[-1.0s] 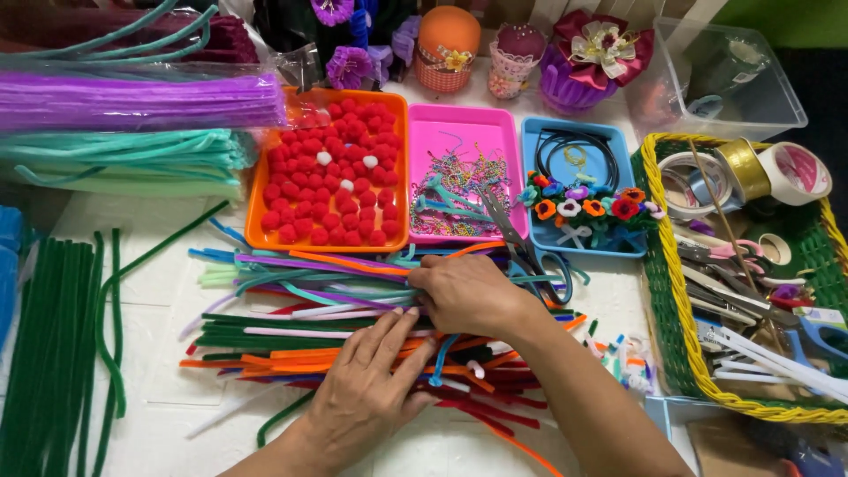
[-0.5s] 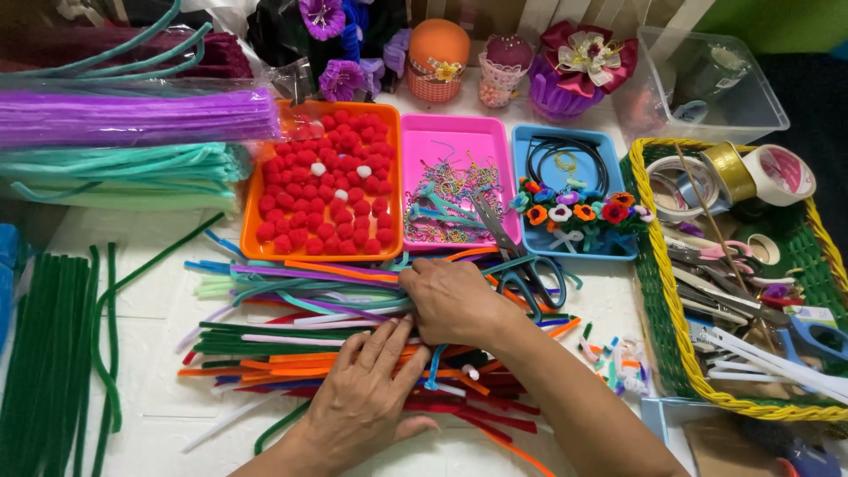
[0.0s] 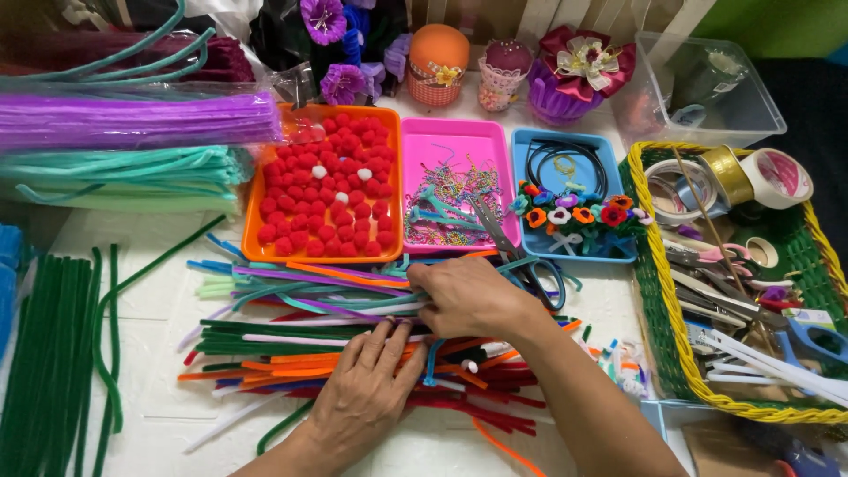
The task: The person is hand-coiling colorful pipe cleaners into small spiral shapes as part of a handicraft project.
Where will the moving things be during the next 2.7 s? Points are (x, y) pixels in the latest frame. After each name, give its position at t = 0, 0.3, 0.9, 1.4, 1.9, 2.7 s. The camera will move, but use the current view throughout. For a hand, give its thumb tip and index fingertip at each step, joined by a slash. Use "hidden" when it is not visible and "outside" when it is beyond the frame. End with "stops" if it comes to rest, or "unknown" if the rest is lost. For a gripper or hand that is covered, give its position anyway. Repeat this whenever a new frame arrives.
white pipe cleaner: hidden (431, 266) (457, 184) (437, 187) (403, 208) (388, 193)
teal pipe cleaner: hidden (447, 250) (484, 166) (455, 170) (437, 167) (448, 172)
pile of multicolored pipe cleaners: (378, 347) (384, 322) stops
left hand: (409, 371)/(423, 344) (412, 324)/(427, 300) unknown
right hand: (431, 310)/(431, 295) (491, 267)/(500, 254) (520, 201)/(526, 207) (512, 201)/(502, 198) (494, 216)/(474, 205) (500, 197)/(485, 194)

